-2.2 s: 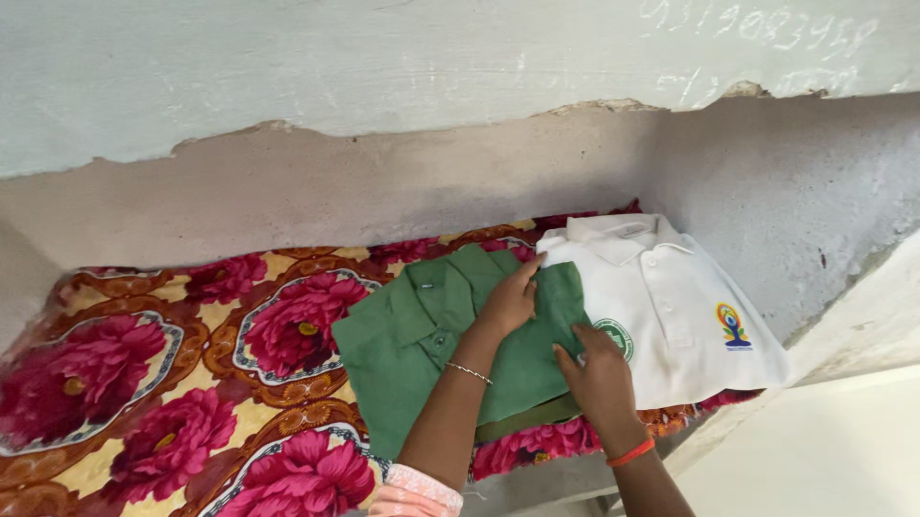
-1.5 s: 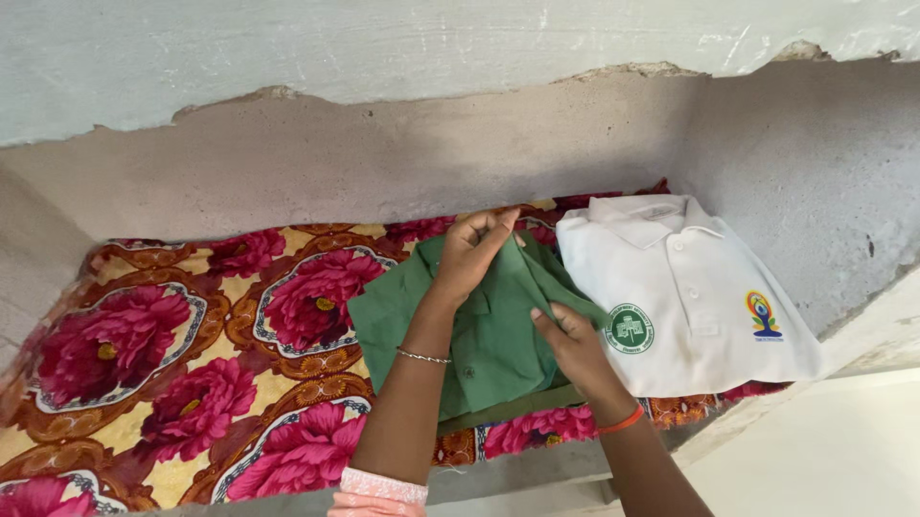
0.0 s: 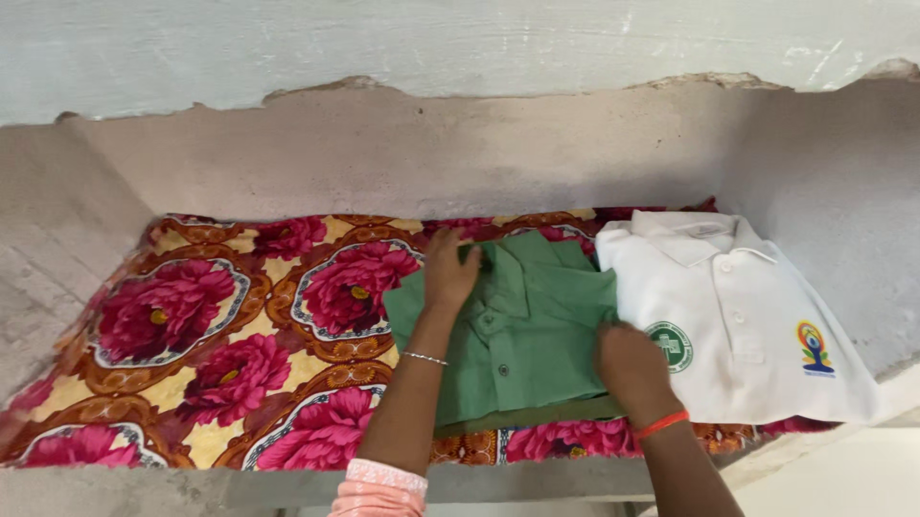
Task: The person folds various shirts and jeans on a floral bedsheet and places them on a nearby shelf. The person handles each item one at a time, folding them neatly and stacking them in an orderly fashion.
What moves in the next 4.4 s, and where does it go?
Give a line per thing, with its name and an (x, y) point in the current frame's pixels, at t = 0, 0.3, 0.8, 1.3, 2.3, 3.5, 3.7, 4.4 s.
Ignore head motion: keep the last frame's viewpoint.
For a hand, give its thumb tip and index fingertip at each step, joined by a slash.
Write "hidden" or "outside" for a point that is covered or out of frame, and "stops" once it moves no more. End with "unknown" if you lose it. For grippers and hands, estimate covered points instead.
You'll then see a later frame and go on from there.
green collared shirt: (510, 330) (523, 326) (511, 323) (482, 348) stops
left hand: (478, 247)/(463, 225) (430, 288)/(408, 290) (416, 279)/(404, 276) (432, 342)/(397, 314) (473, 430)/(478, 365) outside outside outside
right hand: (604, 341)/(605, 340) (576, 293)/(596, 269) (544, 299)/(570, 268) (502, 414)/(488, 349) (557, 417)/(540, 379) outside outside outside

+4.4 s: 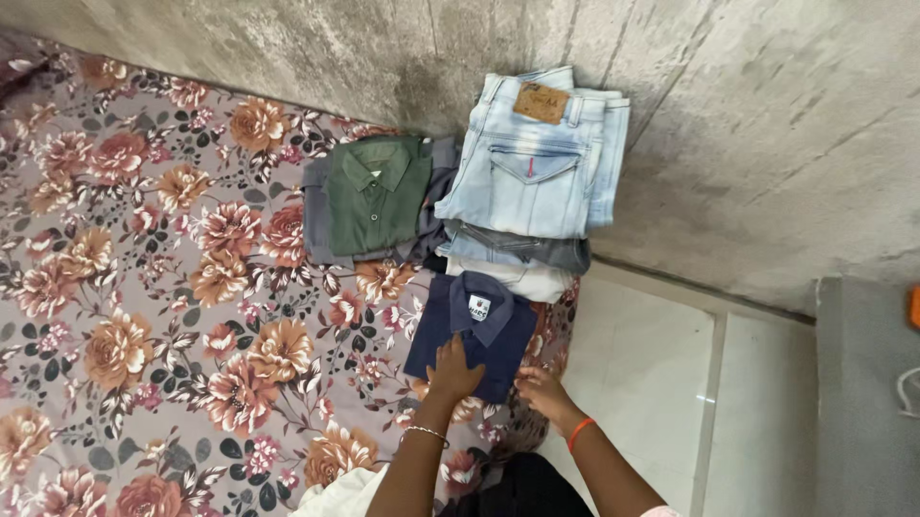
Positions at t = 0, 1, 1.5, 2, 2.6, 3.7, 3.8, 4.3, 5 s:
navy collared shirt: (471, 335) (480, 335) (518, 357) (720, 419) outside hidden outside hidden hidden
left hand: (483, 370)/(453, 336) (430, 352)/(427, 352) (466, 340)/(476, 334) (661, 357)/(667, 360) outside outside outside outside outside
right hand: (516, 382)/(517, 374) (503, 366)/(503, 352) (555, 367)/(556, 352) (802, 446)/(779, 416) outside outside unknown

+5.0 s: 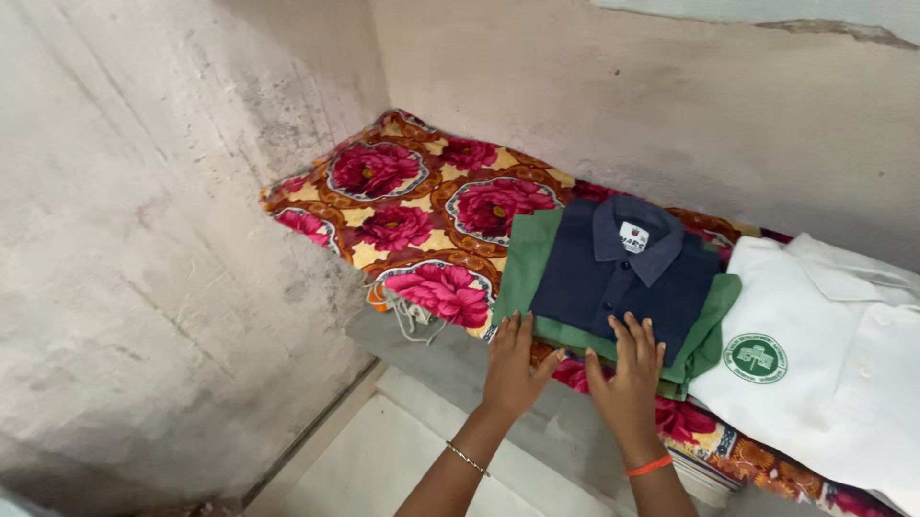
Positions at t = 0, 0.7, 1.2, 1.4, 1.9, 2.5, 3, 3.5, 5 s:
pale blue jeans with tan patch: outside outside outside outside outside outside outside outside (331, 300)
left hand: (562, 354)/(526, 312) (310, 491)/(276, 470) outside outside outside outside outside outside (279, 334)/(273, 289)
right hand: (590, 351)/(611, 318) (314, 493)/(299, 452) outside outside outside outside (44, 509)/outside outside (389, 336)/(396, 297)

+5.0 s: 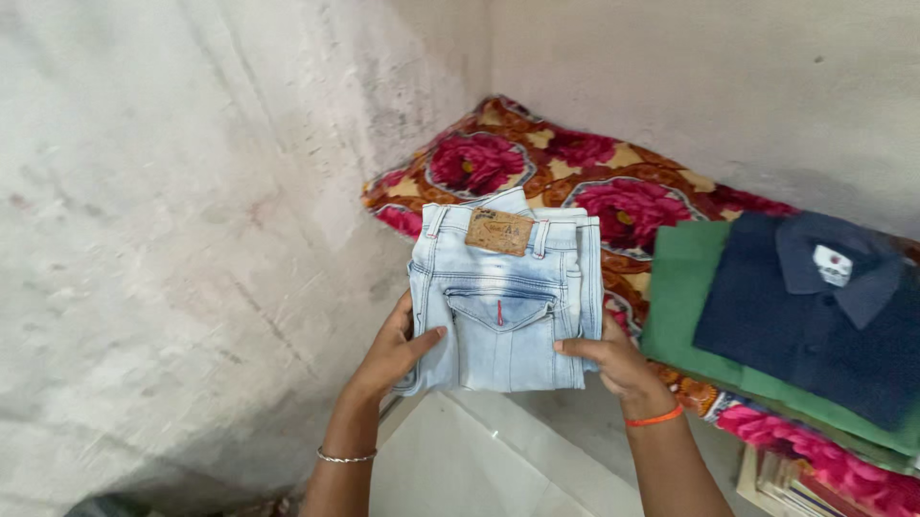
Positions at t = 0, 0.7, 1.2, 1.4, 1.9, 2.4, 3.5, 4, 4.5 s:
pale blue jeans with tan patch: (503, 302) (611, 251) (604, 256) stops
left hand: (444, 333)/(432, 280) (550, 241)/(564, 206) (550, 241)/(547, 195) (594, 249)/(588, 199) (600, 261)/(593, 227) (549, 300)/(541, 257) (255, 468)/(220, 453) outside outside
right hand: (559, 347)/(558, 302) (650, 281)/(691, 247) (650, 272)/(707, 244) (628, 258)/(658, 229) (605, 270)/(634, 244) (553, 284)/(561, 254) (252, 466)/(229, 441) outside/(172, 511) outside

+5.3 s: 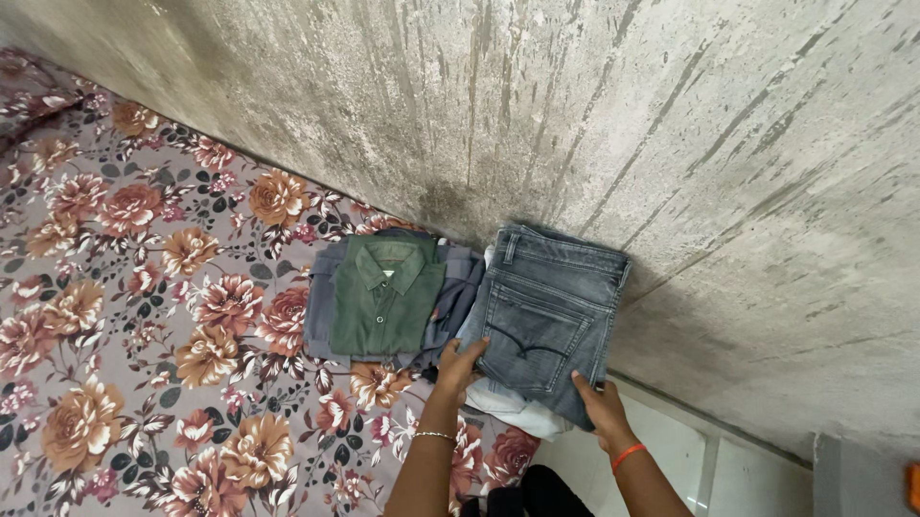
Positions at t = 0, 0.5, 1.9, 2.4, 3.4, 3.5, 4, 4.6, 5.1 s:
dark gray jeans: (549, 322) (542, 329) (672, 377) outside outside outside outside outside outside
left hand: (484, 340)/(462, 340) (482, 353)/(482, 352) (617, 344)/(614, 332) outside outside outside outside outside outside
right hand: (575, 370)/(579, 378) (608, 368)/(588, 370) (737, 403)/(729, 367) outside outside outside outside outside outside

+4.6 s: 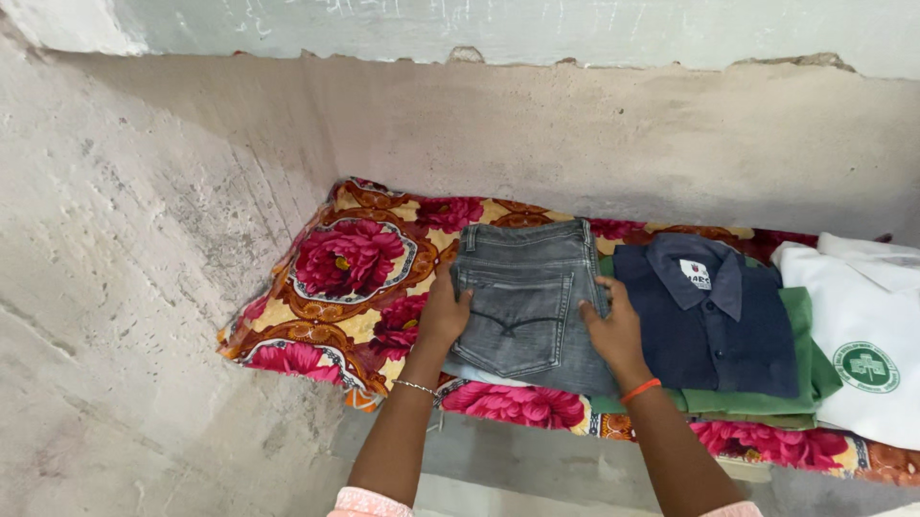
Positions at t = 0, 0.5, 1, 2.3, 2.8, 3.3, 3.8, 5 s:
left hand: (472, 290)/(450, 257) (511, 337)/(469, 300) (496, 394)/(442, 355) outside outside outside outside outside
right hand: (583, 305)/(601, 282) (537, 346)/(549, 314) (515, 388)/(519, 349) outside outside outside outside outside

